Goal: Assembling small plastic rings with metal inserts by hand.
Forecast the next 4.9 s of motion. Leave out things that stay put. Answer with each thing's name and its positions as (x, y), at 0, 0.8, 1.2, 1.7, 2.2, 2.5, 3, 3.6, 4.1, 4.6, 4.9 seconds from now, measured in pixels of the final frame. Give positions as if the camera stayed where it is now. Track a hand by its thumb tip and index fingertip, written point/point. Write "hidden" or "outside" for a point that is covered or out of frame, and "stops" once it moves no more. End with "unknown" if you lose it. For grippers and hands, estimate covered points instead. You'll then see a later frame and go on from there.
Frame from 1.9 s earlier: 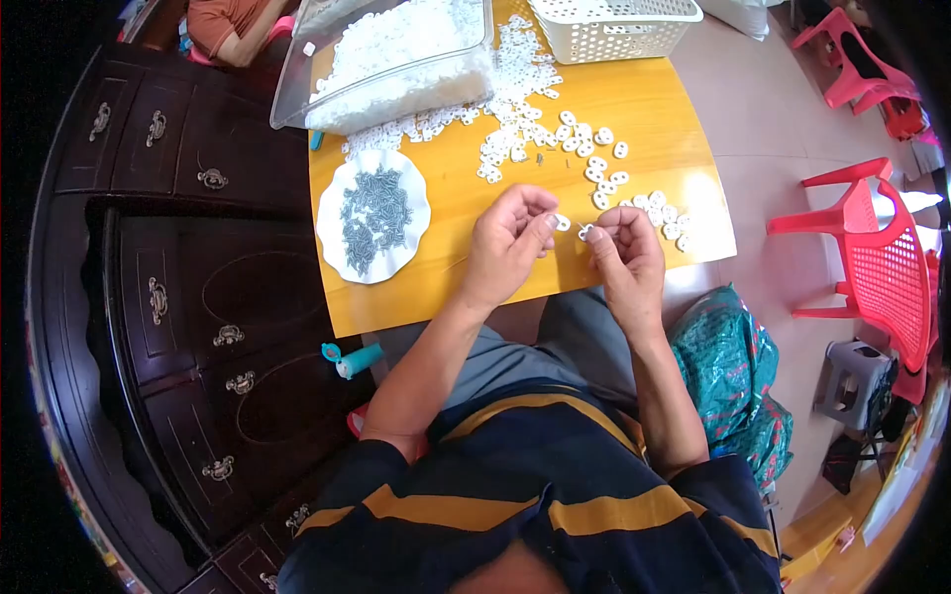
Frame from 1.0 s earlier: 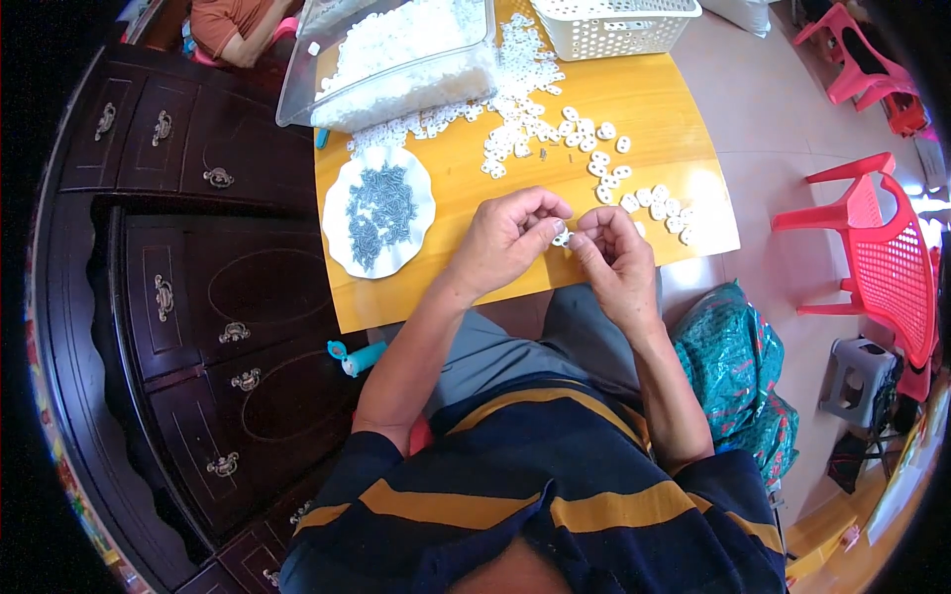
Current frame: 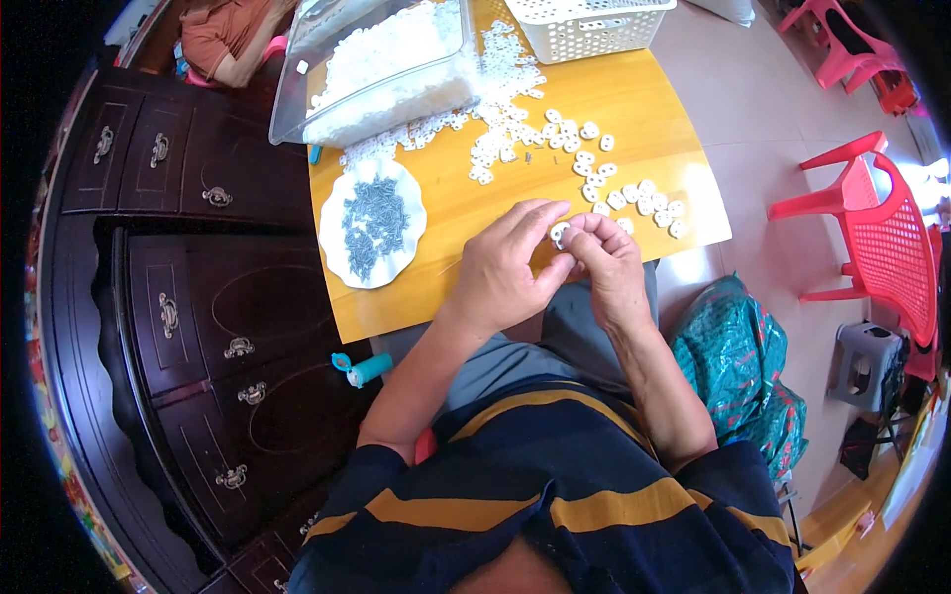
white oval plastic ring: (560, 233) (555, 238) (557, 237) (597, 227) (632, 218) (632, 219) hidden hidden hidden hidden hidden
small white plastic insert: hidden hidden hidden hidden hidden hidden (485, 177) (522, 206) (523, 209) (524, 211) (558, 232)
left hand: (566, 253)/(567, 212) (558, 246)/(558, 223) (558, 246)/(559, 227) (553, 233)/(550, 200) (582, 191)/(578, 186) (586, 188)/(579, 185) (482, 204)/(486, 189) (518, 221)/(524, 204) (521, 219)/(524, 206) (520, 218)/(518, 211) (548, 236)/(550, 227)
right hand: (568, 231)/(566, 228) (572, 230)/(555, 243) (571, 231)/(555, 247) (626, 202)/(613, 216) (648, 212)/(652, 222) (645, 213)/(651, 223) (641, 212)/(645, 210) (619, 213)/(620, 211) (595, 224)/(599, 222) (585, 232)/(586, 229) (578, 229)/(572, 231)

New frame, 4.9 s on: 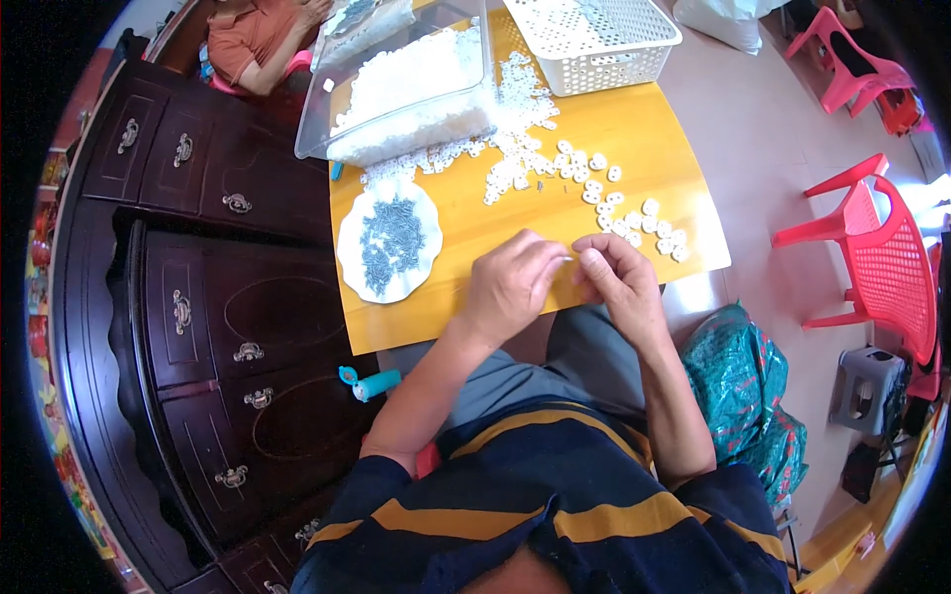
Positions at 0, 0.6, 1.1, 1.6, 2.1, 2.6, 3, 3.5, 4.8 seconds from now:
small white plastic insert: (566, 258) (577, 260) (582, 257) (576, 259) (575, 259) (577, 261) (580, 261) (583, 259) (643, 228)
white oval plastic ring: (605, 208) (605, 208) (605, 208) (605, 208) (605, 208) (605, 208) (605, 208) (605, 208) (588, 218)
left hand: (557, 262)/(560, 254) (569, 263)/(579, 251) (559, 257)/(562, 254) (558, 249)/(560, 235) (560, 254)/(562, 233) (565, 256)/(567, 232) (568, 255)/(577, 233) (573, 250)/(585, 225) (585, 225)/(586, 211)
right hand: (585, 256)/(579, 258) (586, 257)/(582, 254) (588, 258)/(582, 253) (581, 263)/(578, 258) (581, 263)/(578, 258) (575, 267)/(576, 263) (580, 263)/(581, 264) (586, 263)/(587, 262) (649, 232)/(647, 223)

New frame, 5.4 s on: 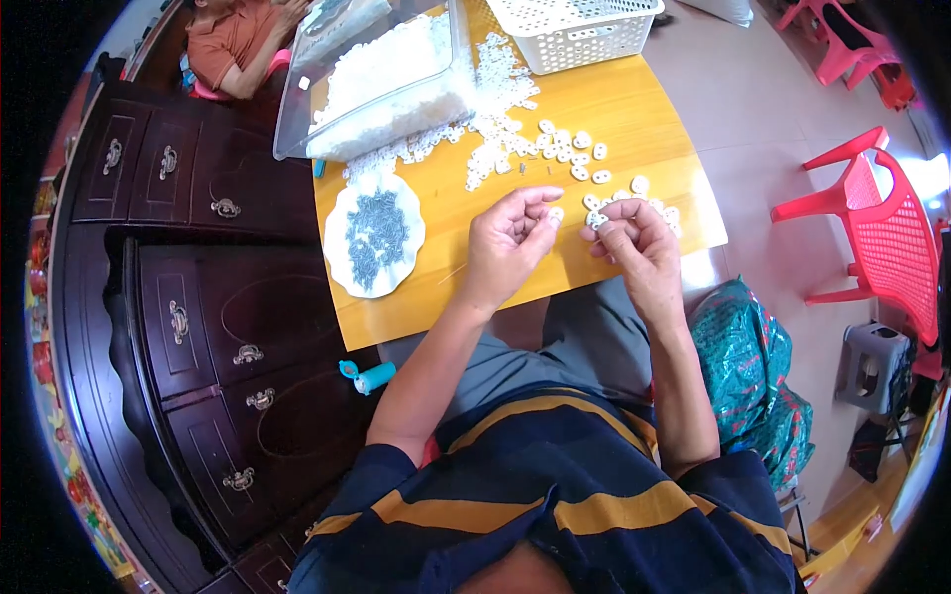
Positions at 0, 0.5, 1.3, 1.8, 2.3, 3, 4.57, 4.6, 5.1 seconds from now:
small white plastic insert: (597, 220) (578, 234) (590, 228) (594, 213) hidden hidden (562, 246) (562, 246) hidden
white oval plastic ring: (556, 215) (554, 226) (556, 224) (595, 246) (603, 259) (613, 277) (540, 245) stops
left hand: (553, 216)/(557, 199) (556, 237)/(560, 214) (547, 232)/(558, 209) (588, 255)/(588, 233) (612, 280)/(615, 272) (611, 280)/(609, 270) (545, 257)/(550, 230) (545, 257)/(550, 230) (550, 264)/(562, 238)
right hand: (605, 224)/(603, 217) (582, 238)/(580, 231) (595, 233)/(592, 225) (601, 219)/(599, 209) (615, 215)/(615, 207) (621, 216)/(618, 206) (569, 245)/(562, 242) (569, 245)/(563, 242) (561, 251)/(552, 251)

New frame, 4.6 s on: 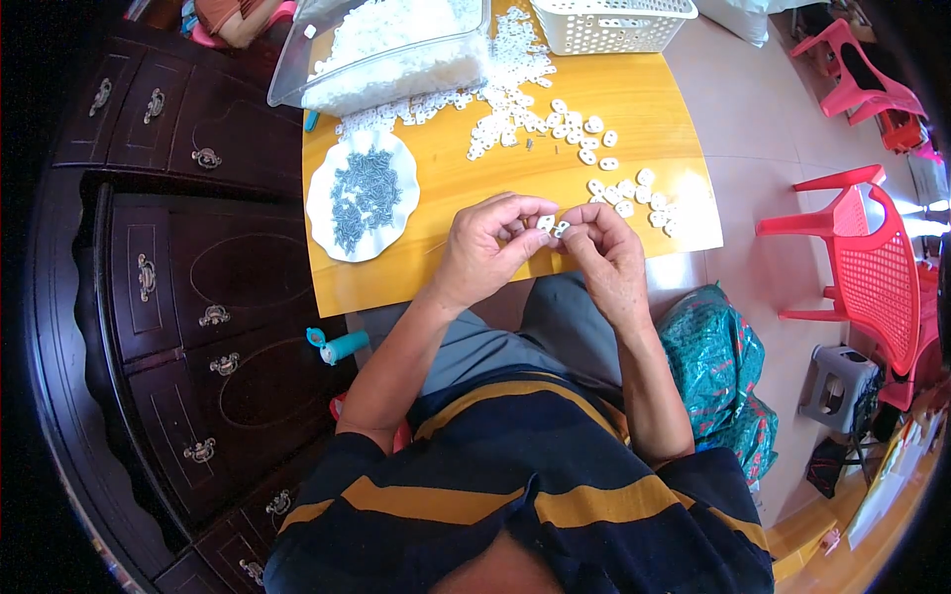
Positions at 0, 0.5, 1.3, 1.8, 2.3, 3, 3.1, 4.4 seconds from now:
white oval plastic ring: (545, 223) (550, 228) (560, 230) (566, 228) hidden hidden hidden hidden
white oval plastic ring: (596, 187) (596, 187) (596, 187) (596, 187) (598, 188) (556, 195) stops
left hand: (544, 237)/(553, 210) (549, 244)/(564, 220) (563, 243)/(569, 213) (570, 237)/(575, 213) (583, 208)/(602, 183) (525, 180)/(545, 150) (528, 179)/(548, 150) (532, 288)/(527, 253)
right hand: (569, 227)/(563, 223) (560, 232)/(552, 231) (579, 219)/(560, 234) (581, 221)/(567, 240) (661, 201)/(647, 220) (649, 210)/(655, 226) (649, 209)/(655, 226) (534, 172)/(533, 161)

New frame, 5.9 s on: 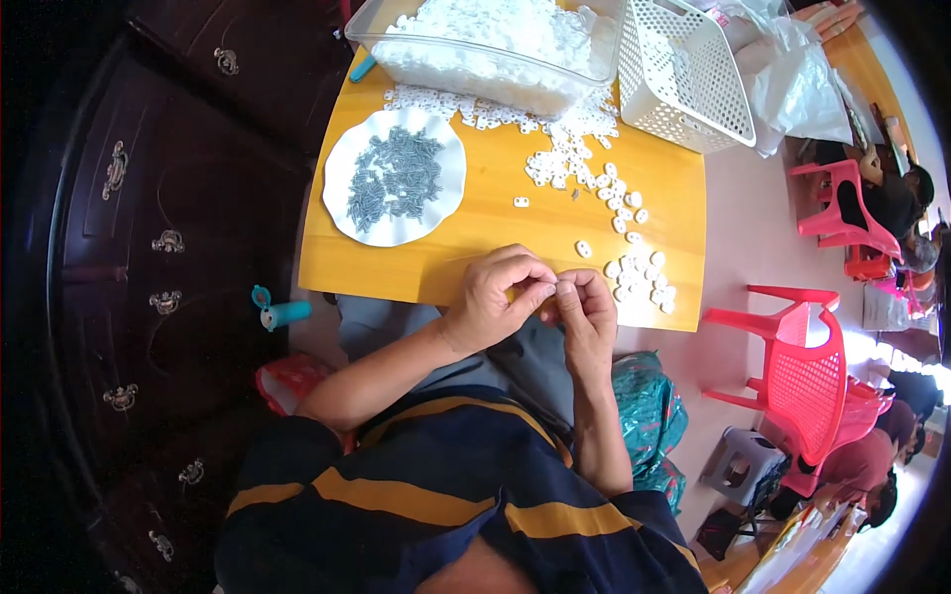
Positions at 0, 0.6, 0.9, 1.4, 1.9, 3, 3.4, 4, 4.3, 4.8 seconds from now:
small white plastic insert: hidden (555, 289) (563, 286) (565, 284) (562, 286) (560, 290) (583, 284) (611, 274) (610, 275) (591, 278)
left hand: (550, 284)/(548, 279) (547, 284)/(550, 281) (541, 282)/(547, 275) (551, 286)/(559, 275) (549, 283)/(557, 272) (548, 287)/(560, 277) (562, 287)/(579, 262) (578, 253)/(582, 240) (572, 259)/(576, 254) (570, 257)/(578, 251)
right hand: (565, 282)/(558, 284) (564, 290)/(559, 285) (568, 288)/(562, 282) (570, 288)/(570, 281) (566, 289)/(570, 279) (562, 292)/(574, 285) (587, 288)/(593, 273) (617, 281)/(616, 266) (615, 280)/(614, 268) (597, 282)/(596, 269)

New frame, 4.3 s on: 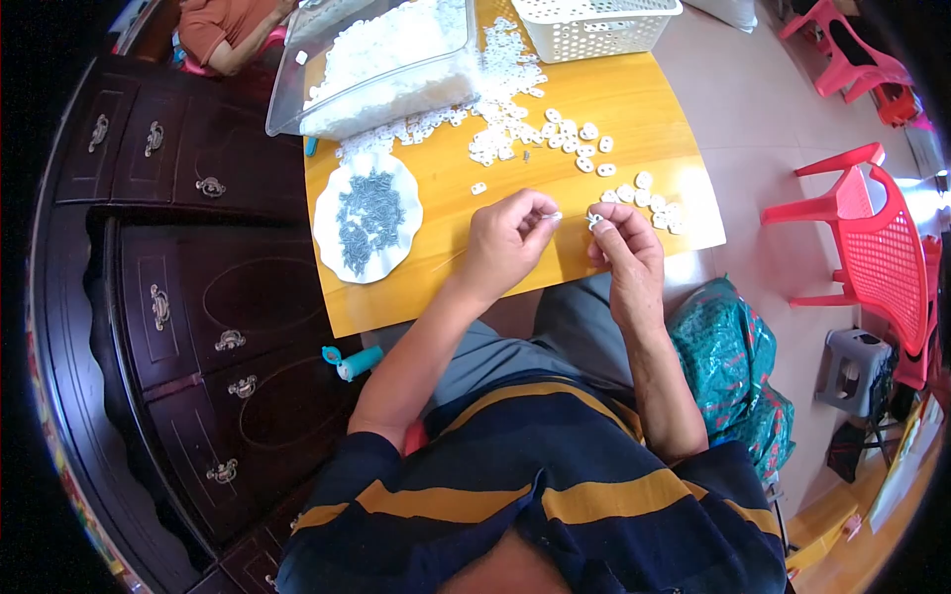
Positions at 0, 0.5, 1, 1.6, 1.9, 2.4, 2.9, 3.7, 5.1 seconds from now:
white oval plastic ring: (556, 215) (544, 223) (545, 234) (552, 239) (553, 240) (556, 240) (560, 239) (554, 247) (549, 227)
small white plastic insert: (593, 220) (573, 231) (567, 236) (563, 240) hidden hidden hidden hidden hidden
left hand: (551, 219)/(553, 212) (538, 220)/(544, 211) (538, 230)/(545, 219) (550, 235)/(555, 219) (552, 235)/(552, 213) (554, 228)/(546, 209) (566, 255)/(564, 214) (559, 260)/(559, 236) (556, 234)/(553, 218)
right hand: (600, 222)/(595, 210) (578, 233)/(574, 219) (572, 238)/(569, 228) (565, 242)/(563, 234) (561, 244)/(557, 245) (559, 245)/(557, 244) (574, 234)/(562, 241) (570, 239)/(554, 248) (610, 219)/(596, 220)

